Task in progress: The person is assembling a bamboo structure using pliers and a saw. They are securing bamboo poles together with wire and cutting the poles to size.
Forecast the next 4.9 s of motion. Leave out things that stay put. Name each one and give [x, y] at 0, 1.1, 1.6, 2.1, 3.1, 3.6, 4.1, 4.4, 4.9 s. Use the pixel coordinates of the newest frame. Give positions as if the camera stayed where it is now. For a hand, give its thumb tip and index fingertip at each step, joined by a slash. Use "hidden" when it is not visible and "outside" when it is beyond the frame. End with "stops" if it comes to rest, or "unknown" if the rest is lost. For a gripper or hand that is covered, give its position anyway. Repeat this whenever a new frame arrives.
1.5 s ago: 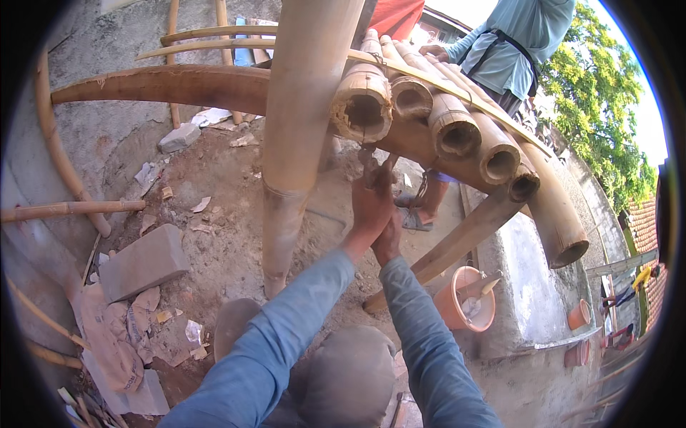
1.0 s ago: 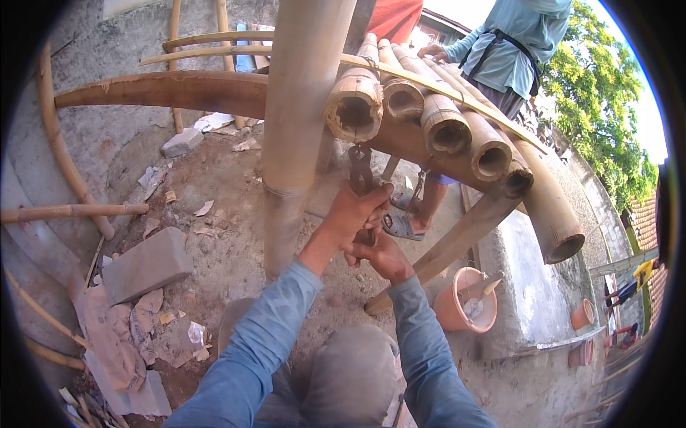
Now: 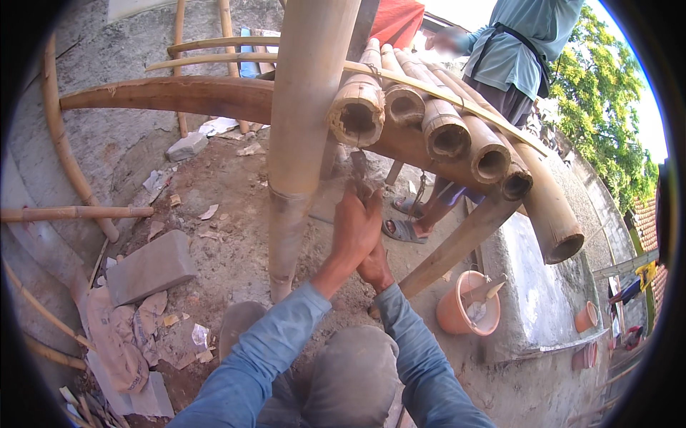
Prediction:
metal pincer pliers: [363, 186] [381, 185] [360, 189] [373, 185] [371, 184] [356, 179] [345, 175] [355, 173] [348, 181]
left hand: [378, 192]/[367, 194] [391, 176]/[390, 184] [385, 198]/[376, 196] [401, 192]/[395, 195] [382, 186]/[381, 186] [366, 183]/[360, 180] [365, 185]/[350, 171] [370, 179]/[363, 161] [381, 188]/[365, 185]
right hand: [343, 243]/[350, 221] [386, 233]/[383, 219] [340, 234]/[341, 237] [374, 240]/[373, 232] [355, 232]/[368, 225] [334, 243]/[341, 219] [326, 234]/[335, 214] [338, 233]/[352, 213] [336, 231]/[336, 236]

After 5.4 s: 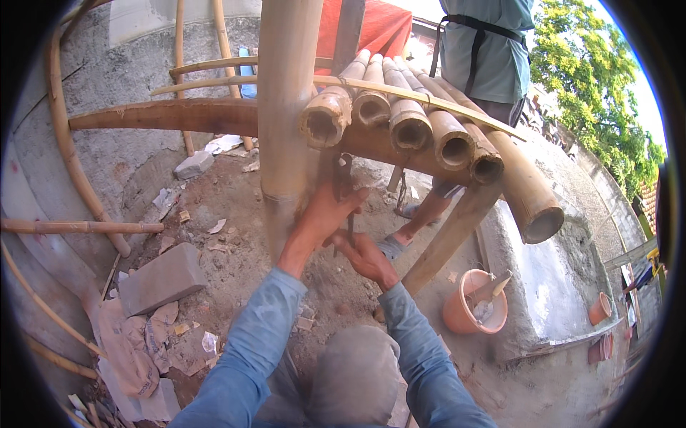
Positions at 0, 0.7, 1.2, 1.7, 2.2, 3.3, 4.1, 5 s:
metal pincer pliers: [345, 190] hidden hidden [374, 359] stops
hand saw with blue handle: hidden hidden hidden outside outside [526, 365] [628, 220] hidden
left hand: [362, 195]/[353, 194] [253, 82]/[251, 73] [263, 85]/[264, 83] [241, 90]/[245, 86] [247, 99]/[248, 91] [269, 121]/[277, 106] [281, 109]/[275, 121] [262, 68]/[280, 96]
right hand: [333, 241]/[327, 243] [376, 371]/[380, 369] [576, 246]/[571, 227] [435, 352]/[433, 350] outside [488, 392]/[493, 395] unknown

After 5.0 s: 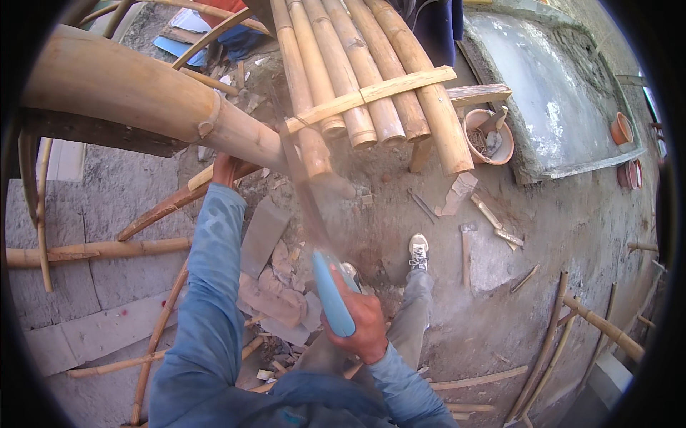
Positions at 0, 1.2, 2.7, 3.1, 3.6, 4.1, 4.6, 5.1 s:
hand saw with blue handle: [313, 219] [299, 184] [311, 202] [294, 184] [290, 137] [294, 175] [530, 249] [541, 306]
short end piece of bamboo strip: [202, 179] [202, 179] [202, 179] [202, 179] [202, 179] [202, 179] [296, 262] [452, 246]
left hand: [239, 127]/[264, 127] [237, 127]/[267, 128] [249, 127]/[271, 129] [252, 131]/[268, 128] [274, 136]/[273, 130] [255, 155]/[255, 141] [303, 271]/[291, 257] [449, 258]/[439, 246]
right hand: [325, 312]/[331, 262] [311, 278]/[318, 223] [324, 294]/[332, 246] [313, 268]/[319, 217] [300, 229]/[308, 178] [305, 288]/[309, 231] [469, 361]/[470, 355] [505, 332]/[503, 337]

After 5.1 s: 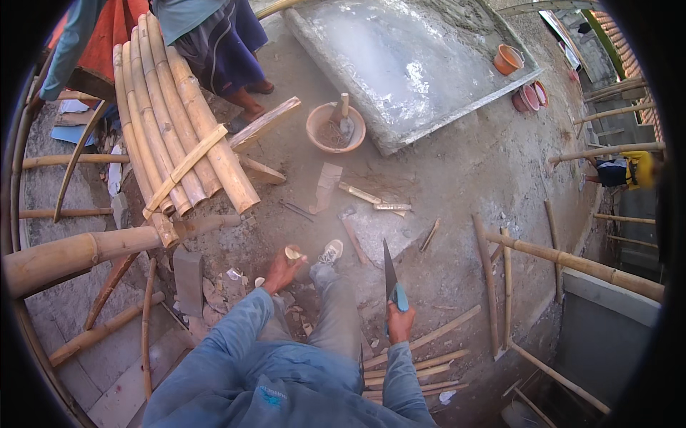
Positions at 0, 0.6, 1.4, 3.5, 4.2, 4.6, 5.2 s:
hand saw with blue handle: [392, 280] [413, 289] [439, 191] [433, 226] [312, 226] stops
left hand: [304, 259]/[295, 251] [305, 247]/[291, 230] [341, 289]/[312, 278] [369, 307]/[347, 309] [362, 312]/[341, 308] [356, 307]/[335, 302] [330, 275]/[303, 276]
right hand: [390, 303]/[391, 307] [405, 310]/[409, 308] [433, 217]/[439, 199] [457, 257]/[461, 241] [353, 240]/[353, 235] [388, 207]/[388, 209] [340, 137]/[338, 137]

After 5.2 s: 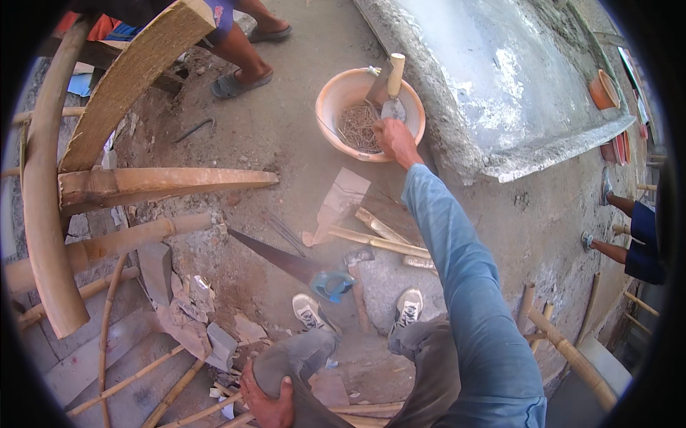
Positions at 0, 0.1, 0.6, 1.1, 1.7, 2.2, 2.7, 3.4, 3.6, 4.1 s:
left hand: [289, 381]/[248, 365] [286, 370]/[244, 359] [282, 356]/[244, 355] [286, 366]/[249, 368] [291, 366]/[251, 368] [290, 375]/[251, 379] [292, 378]/[251, 384] [292, 376]/[248, 380] [292, 375]/[248, 379] [296, 376]/[253, 382]
right hand: [379, 130]/[378, 129] [376, 128]/[372, 127] [375, 122]/[378, 122] [391, 146]/[392, 143] [395, 201]/[397, 197] [366, 108]/[364, 105] [357, 113]/[360, 109] [360, 114]/[357, 108] [354, 119]/[348, 116] [353, 120]/[353, 116]

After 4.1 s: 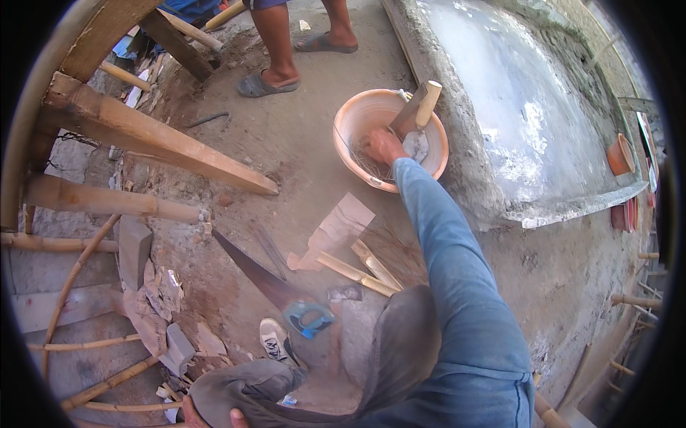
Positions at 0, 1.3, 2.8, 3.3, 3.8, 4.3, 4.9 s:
orange plastic bucket of nails: [390, 140] [390, 140] [390, 140] [416, 267] [524, 348] [508, 364] [278, 317]
trowel with wooden handle: [420, 125] [420, 125] [420, 125] [429, 224] [552, 345] [534, 358] [262, 262]
flat metal blade: [408, 112] [408, 112] [408, 112] [388, 243] [525, 319] [499, 338] [258, 338]
left hand: [239, 409]/[187, 399] [239, 394]/[193, 387] [251, 384]/[205, 364] [279, 349]/[246, 320] [320, 332]/[296, 299] [220, 276]/[230, 251] [143, 296]/[167, 285]
right hand: [368, 146]/[369, 142] [390, 133]/[383, 127] [413, 173]/[404, 186] [446, 290]/[443, 271] [499, 384]/[509, 374] [489, 404]/[501, 390] [361, 314]/[350, 285]

